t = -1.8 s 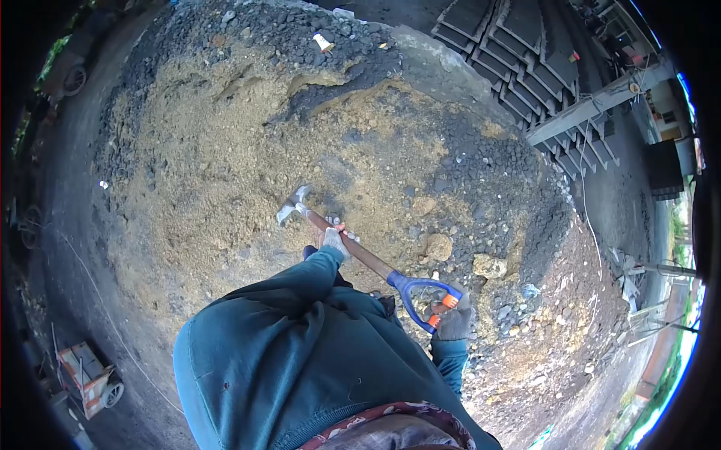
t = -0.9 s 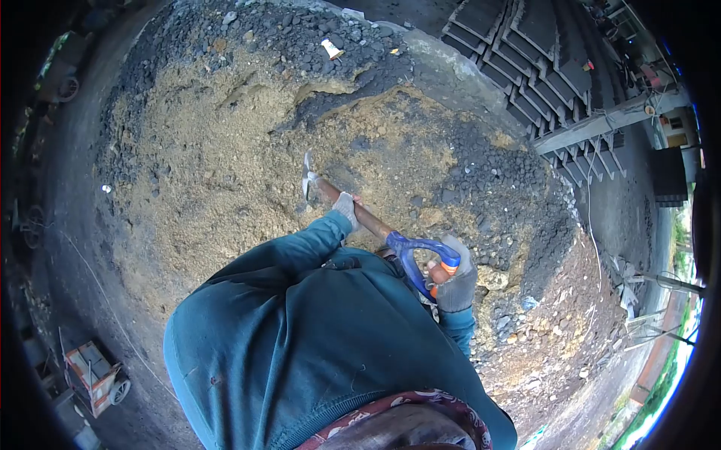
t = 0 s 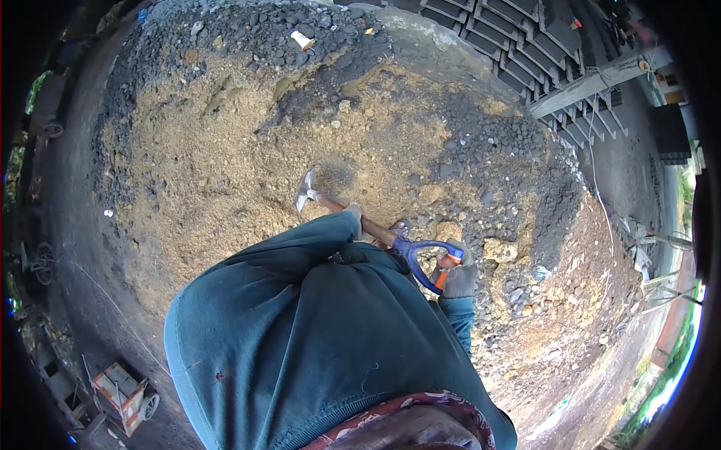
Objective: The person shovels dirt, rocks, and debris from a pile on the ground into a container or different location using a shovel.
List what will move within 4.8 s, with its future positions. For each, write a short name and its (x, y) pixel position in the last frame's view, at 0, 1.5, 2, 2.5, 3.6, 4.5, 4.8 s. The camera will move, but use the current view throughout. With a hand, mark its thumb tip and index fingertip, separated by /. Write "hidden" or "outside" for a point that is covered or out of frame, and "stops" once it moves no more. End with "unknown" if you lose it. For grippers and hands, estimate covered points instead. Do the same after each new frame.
shovel with wooden shaft and blue handle: (370, 228) (315, 191) (307, 172) (318, 162) (383, 99) (423, 84) (457, 139)
left hand: (363, 209)/(363, 211) (317, 176)/(317, 178) (309, 155)/(309, 160) (323, 150)/(323, 154) (386, 85)/(382, 92) (419, 76)/(407, 80) (459, 131)/(451, 142)
right hand: (440, 258)/(449, 243) (420, 235)/(424, 223) (377, 214)/(380, 204) (434, 232)/(434, 226) (477, 187)/(476, 190) (495, 161)/(490, 160) (522, 193)/(518, 191)

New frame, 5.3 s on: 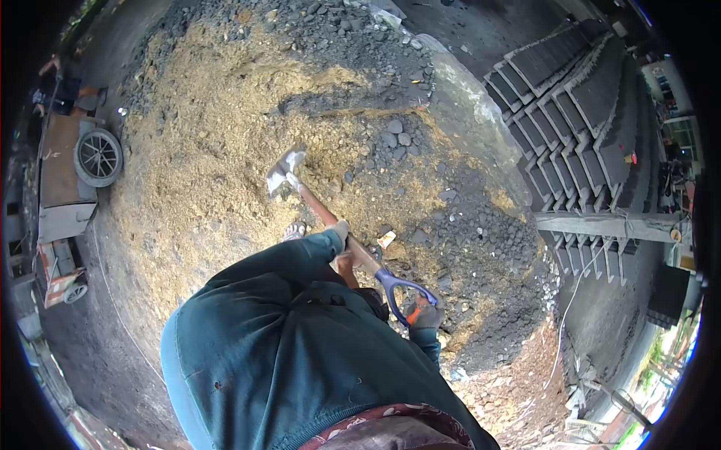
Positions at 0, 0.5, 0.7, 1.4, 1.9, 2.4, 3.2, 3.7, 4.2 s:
shovel with wooden shaft and blue handle: (346, 240) (376, 207) (383, 235) (361, 209) (370, 204) (409, 240) (391, 215) (404, 189) (417, 256)
left hand: (345, 225)/(347, 229) (388, 194)/(385, 198) (396, 225)/(397, 231) (372, 197)/(372, 200) (379, 197)/(376, 203) (418, 241)/(413, 241) (402, 213)/(396, 218) (410, 191)/(403, 195) (426, 277)/(421, 278)
right hand: (418, 299)/(423, 292) (424, 271)/(429, 267) (433, 287)/(441, 282) (399, 255)/(409, 248) (429, 262)/(433, 260) (438, 308)/(438, 305) (425, 275)/(423, 277) (423, 255)/(421, 257) (436, 323)/(438, 323)

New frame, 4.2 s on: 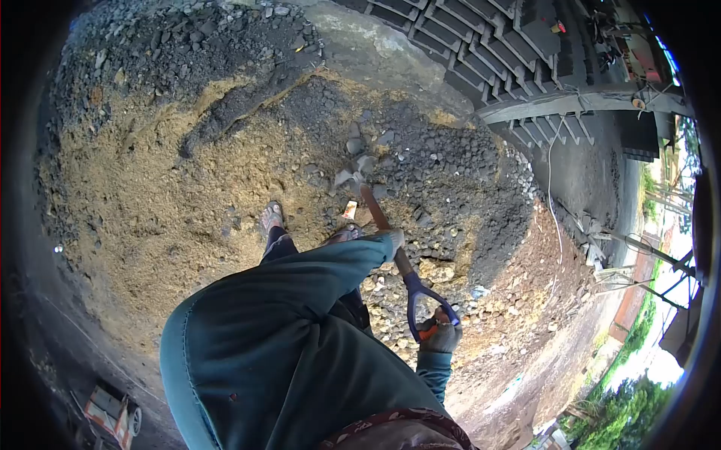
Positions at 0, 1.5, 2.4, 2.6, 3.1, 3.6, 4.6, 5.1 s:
shovel with wooden shaft and blue handle: (391, 240) (335, 226) (358, 264) (336, 281) (274, 355) (242, 346) (306, 297) (313, 248)
left hand: (408, 245)/(404, 247) (345, 217)/(345, 218) (353, 240)/(354, 239) (333, 254)/(334, 253) (271, 321)/(276, 316) (245, 305)/(253, 298) (320, 266)/(322, 268) (321, 228)/(323, 228)
right hand: (441, 309)/(442, 306) (408, 287)/(408, 283) (419, 305)/(426, 294) (397, 311)/(401, 301) (306, 389)/(304, 377) (305, 401)/(299, 387) (357, 344)/(358, 332) (387, 308)/(387, 298)

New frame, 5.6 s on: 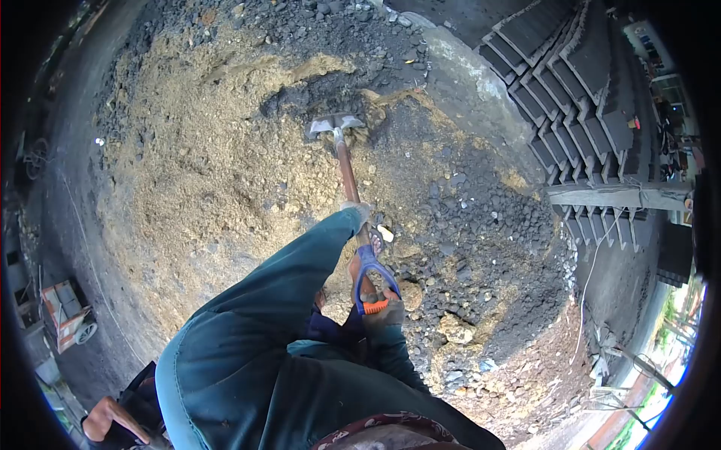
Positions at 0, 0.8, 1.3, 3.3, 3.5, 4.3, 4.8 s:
shovel with wooden shaft and blue handle: (356, 210) (363, 256) (388, 178) (432, 180) (465, 228) (439, 244) (466, 239)
left hand: (365, 206)/(362, 213) (379, 243)/(380, 249) (404, 196)/(396, 210) (438, 205)/(436, 198) (472, 234)/(468, 231) (446, 236)/(442, 236) (476, 233)/(469, 233)
right hand: (386, 290)/(385, 286) (411, 358)/(415, 351) (421, 239)/(417, 238) (475, 246)/(471, 249) (510, 291)/(503, 282) (512, 304)/(508, 308) (528, 307)/(526, 304)

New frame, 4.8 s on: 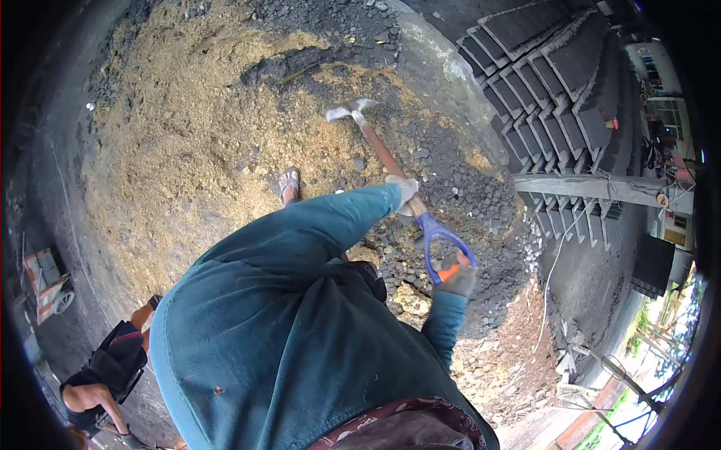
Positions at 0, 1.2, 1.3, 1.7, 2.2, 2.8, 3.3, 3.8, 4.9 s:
shovel with wooden shaft and blue handle: (403, 188) (271, 206) (271, 210) (339, 248) (243, 282) (207, 321) (218, 302) (267, 227) (345, 168)
left hand: (417, 186)/(412, 188) (287, 192)/(290, 195) (295, 198)/(297, 203) (370, 230)/(369, 232) (255, 244)/(257, 243) (213, 289)/(216, 288) (208, 273)/(212, 277) (235, 195)/(245, 204) (344, 148)/(343, 157)
right hand: (461, 254)/(460, 251) (313, 236)/(314, 229) (316, 240)/(316, 237) (355, 314)/(367, 298) (238, 342)/(239, 321) (175, 375)/(174, 361) (238, 320)/(238, 298) (379, 276)/(380, 270) (405, 231)/(405, 234)

